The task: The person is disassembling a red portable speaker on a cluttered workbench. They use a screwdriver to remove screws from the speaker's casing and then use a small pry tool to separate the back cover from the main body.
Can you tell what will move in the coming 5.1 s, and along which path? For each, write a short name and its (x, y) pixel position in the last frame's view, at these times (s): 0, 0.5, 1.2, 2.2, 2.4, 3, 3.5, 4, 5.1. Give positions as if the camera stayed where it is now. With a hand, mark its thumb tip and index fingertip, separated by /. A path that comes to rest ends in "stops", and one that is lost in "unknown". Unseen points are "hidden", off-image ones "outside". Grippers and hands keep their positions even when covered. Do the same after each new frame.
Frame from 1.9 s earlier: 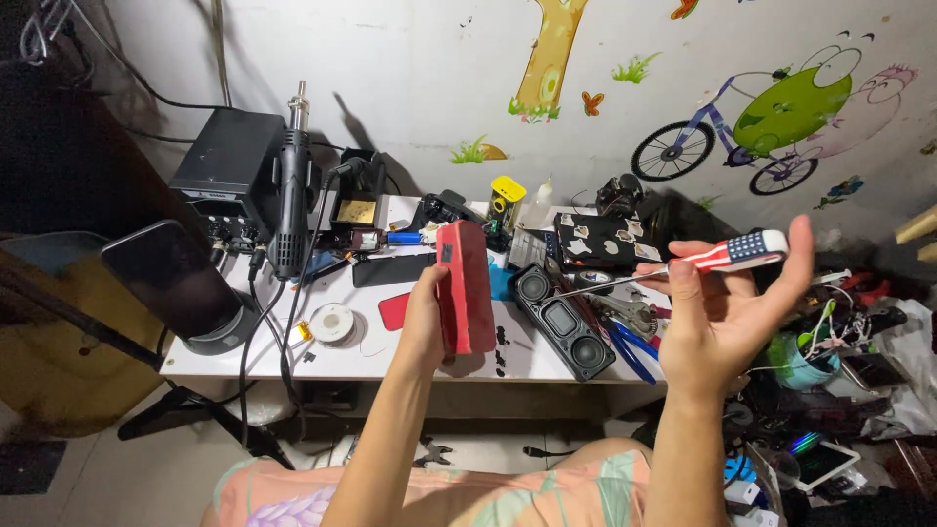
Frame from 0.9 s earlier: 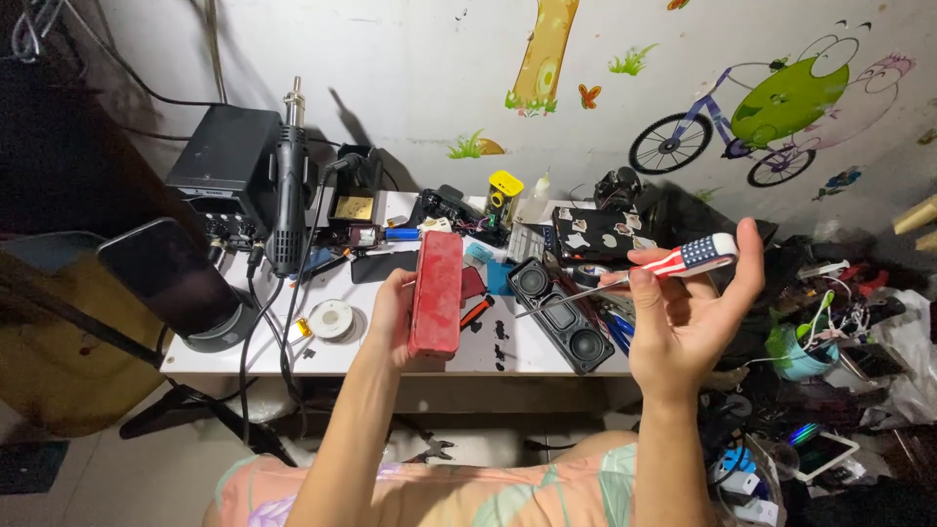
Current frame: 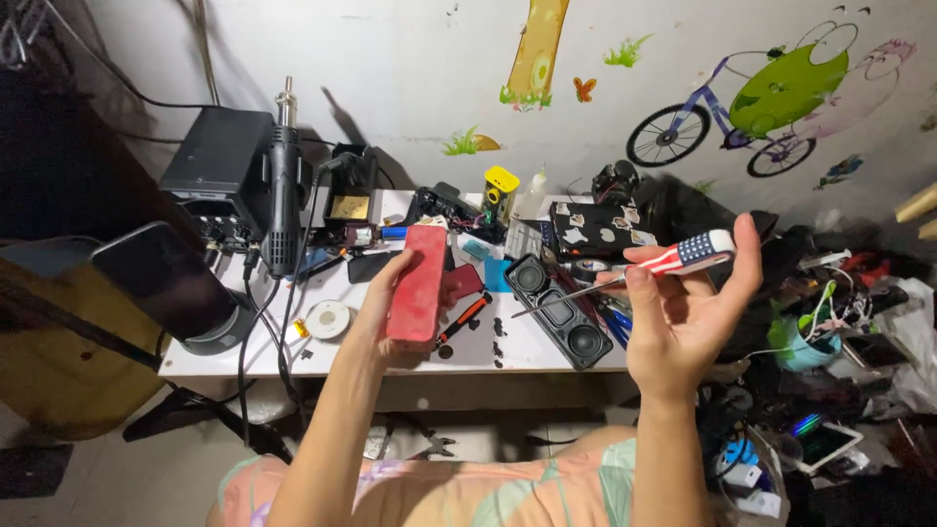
red portable speaker: (416, 287) (377, 291) (400, 356) (395, 368) (395, 368) (396, 365) (396, 364) (396, 364) (356, 372)
screwdriver with American flag handle: (641, 269) (618, 247) (464, 242) (456, 239) (454, 242) (455, 241) (453, 230) (484, 168) (458, 253)
left hand: (415, 252)/(450, 276) (369, 252)/(409, 268) (399, 377)/(408, 315) (398, 389)/(401, 317) (398, 389)/(400, 317) (399, 387)/(401, 317) (399, 389)/(400, 317) (403, 386)/(398, 314) (368, 396)/(354, 311)
right hand: (642, 272)/(741, 228) (619, 244)/(670, 210) (468, 252)/(463, 262) (449, 256)/(455, 260) (464, 252)/(462, 259) (453, 260)/(457, 259) (449, 260)/(453, 260) (477, 207)/(480, 218) (459, 274)/(471, 275)

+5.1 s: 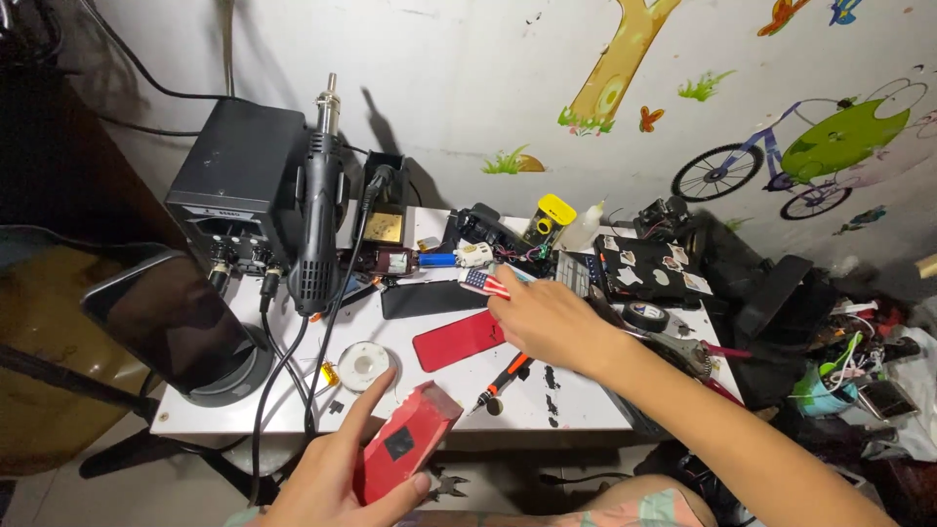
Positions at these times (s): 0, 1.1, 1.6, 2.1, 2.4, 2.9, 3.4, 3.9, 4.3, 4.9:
red portable speaker: (406, 445) (475, 412) (499, 379) (514, 364) (504, 360) (473, 358) (485, 365) (497, 370) (513, 383) (495, 378)
screwdriver with American flag handle: (507, 294) (728, 314) (715, 364) (563, 349) (555, 349) (594, 366) (582, 426) (573, 417) (553, 355) (565, 415)
orange and black precision screwdriver: (502, 381) (676, 326) (687, 386) (712, 404) stops
left hand: (424, 480)/(396, 364) (455, 366)/(497, 380) (475, 334)/(510, 348) (476, 313)/(519, 323) (466, 310)/(507, 318) (432, 318)/(479, 330) (444, 324)/(493, 331) (458, 327)/(505, 337) (474, 334)/(507, 338) (460, 355)/(492, 348)
right hand: (507, 318)/(521, 320) (677, 349)/(686, 344) (685, 393)/(685, 377) (545, 361)/(546, 368) (538, 364)/(550, 381) (571, 400)/(581, 418) (561, 455)/(575, 463) (554, 440)/(578, 455) (535, 376)/(558, 390) (517, 446)/(533, 440)

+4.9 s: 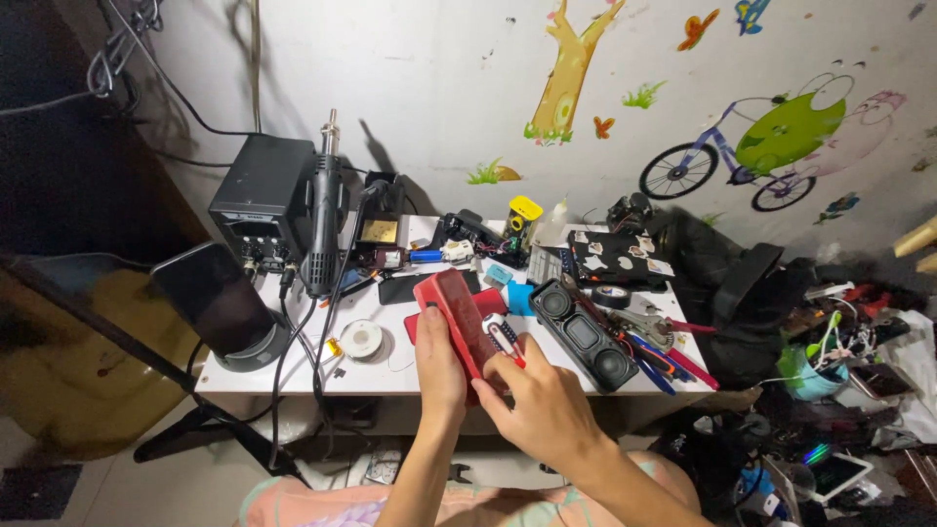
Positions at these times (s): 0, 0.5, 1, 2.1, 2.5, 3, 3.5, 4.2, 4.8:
red portable speaker: (460, 329) (452, 332) (443, 319) (465, 361) (473, 356) (481, 357) stops
screwdriver with American flag handle: (518, 357) (517, 364) (545, 315) (587, 291) (558, 308) (574, 309) (586, 305) (521, 321) (529, 302)
left hand: (429, 309)/(460, 309) (426, 316)/(445, 312) (450, 312)/(414, 267) (506, 401)/(491, 317) (490, 384)/(464, 322) (492, 377)/(476, 326) (464, 396)/(428, 314) (458, 387)/(429, 329) (457, 386)/(432, 336)
right hand: (479, 384)/(492, 378) (485, 380)/(492, 376) (535, 335)/(536, 337) (573, 291)/(650, 232) (543, 313)/(583, 262) (566, 322)/(598, 276) (575, 317)/(626, 268) (508, 335)/(556, 288) (515, 319)/(555, 268)

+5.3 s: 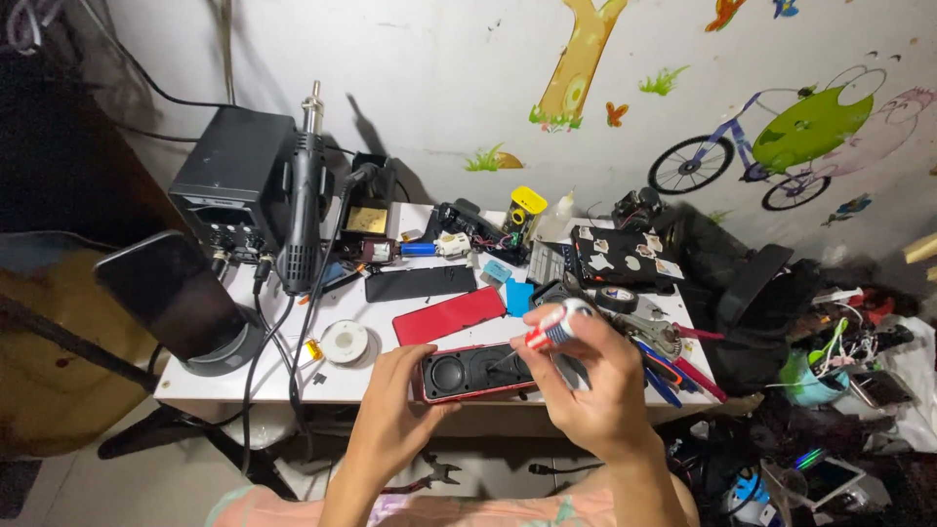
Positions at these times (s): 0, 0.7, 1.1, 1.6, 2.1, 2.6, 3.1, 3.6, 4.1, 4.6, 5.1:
red portable speaker: (479, 373) (493, 371) (490, 370) (484, 369) (451, 454) (290, 429) (419, 456) (460, 379) (455, 376) (445, 377) (445, 383)
screwdriver with American flag handle: (534, 341) (593, 350) (578, 346) (841, 381) (706, 319) (602, 305) stops
orange and black precision screwdriver: (659, 360) (659, 360) (659, 360) (659, 360) (659, 360) (653, 355) (648, 351) (670, 413) (573, 472) (569, 470) (566, 478)
left hand: (458, 403)/(434, 346) (457, 398)/(440, 349) (451, 400)/(438, 349) (457, 403)/(436, 349) (413, 462)/(420, 428) (264, 436)/(292, 405) (355, 413)/(407, 374) (386, 347)/(463, 332) (384, 348)/(464, 341) (375, 358)/(462, 349) (383, 378)/(455, 346)
right hand: (526, 356)/(571, 317) (577, 366)/(658, 367) (562, 366)/(643, 362) (865, 391)/(907, 397) (706, 330)/(701, 302) (624, 317)/(616, 300) (665, 363)/(645, 340) (669, 408)/(653, 386) (569, 483)/(551, 460) (572, 473)/(546, 456) (572, 505)/(540, 471)

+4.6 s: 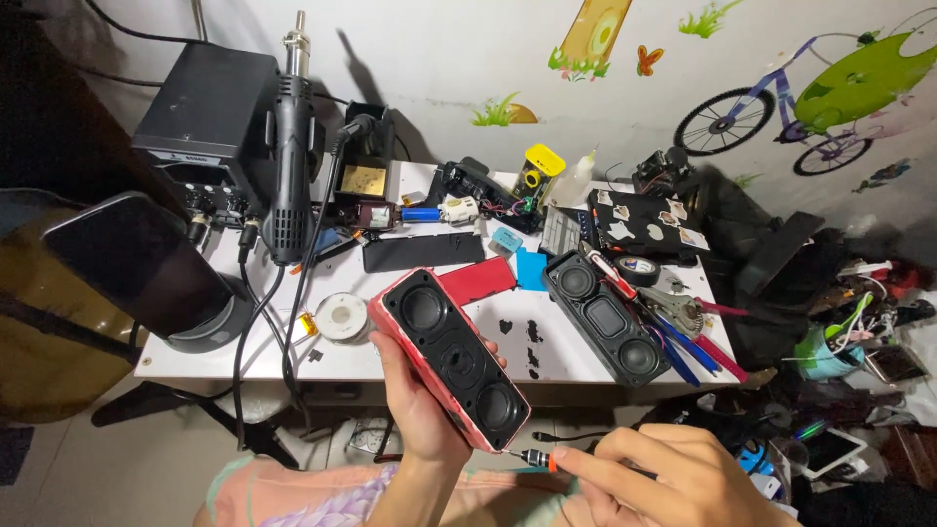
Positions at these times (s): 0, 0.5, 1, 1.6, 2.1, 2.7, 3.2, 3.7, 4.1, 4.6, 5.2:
red portable speaker: (449, 360) (449, 366) (435, 364) (408, 362) (425, 372) (398, 367) (396, 375) (483, 421) (504, 449) (525, 463) (518, 464)
orange and black precision screwdriver: (586, 467) (579, 471) (572, 479) (558, 479) (561, 469) (544, 489) (552, 450) (607, 447) (661, 418) (691, 439) (693, 459)
left hand: (372, 340)/(467, 330) (381, 362)/(460, 326) (366, 356)/(460, 340) (338, 372)/(433, 335) (368, 385)/(383, 309) (330, 382)/(421, 335) (331, 379)/(389, 323) (421, 388)/(505, 366) (529, 482)/(511, 352) (544, 506)/(529, 365) (533, 482)/(528, 381)
right hand: (589, 472)/(561, 453) (586, 501)/(551, 463) (576, 487)/(548, 466) (562, 489)/(533, 463) (560, 481)/(536, 451) (548, 487)/(527, 461) (573, 452)/(556, 437) (590, 454)/(625, 440) (655, 432)/(672, 415) (699, 454)/(705, 429) (712, 466)/(689, 439)

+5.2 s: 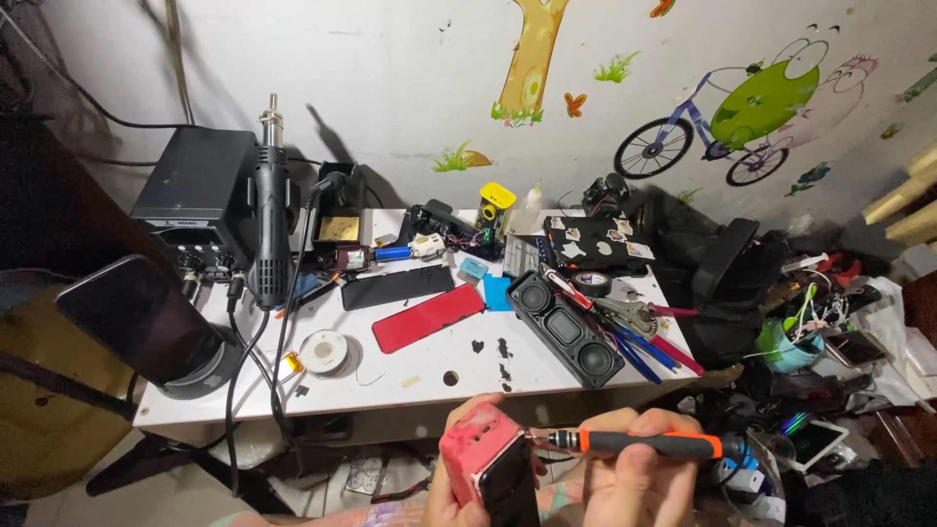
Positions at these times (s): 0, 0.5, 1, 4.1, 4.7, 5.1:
red portable speaker: (489, 471) (487, 471) (482, 478) (455, 489) (446, 491) (445, 489)
orange and black precision screwdriver: (632, 444) (626, 447) (619, 440) outside (576, 480) outside
left hand: (497, 481)/(497, 398) (500, 502)/(483, 397) (502, 505)/(477, 404) (430, 490)/(436, 395) (392, 443)/(458, 388) (408, 485)/(429, 392)
right hand: (643, 444)/(633, 429) (639, 440)/(625, 438) (619, 413)/(612, 439) (568, 524)/outside (558, 475)/(560, 490) (550, 524)/outside

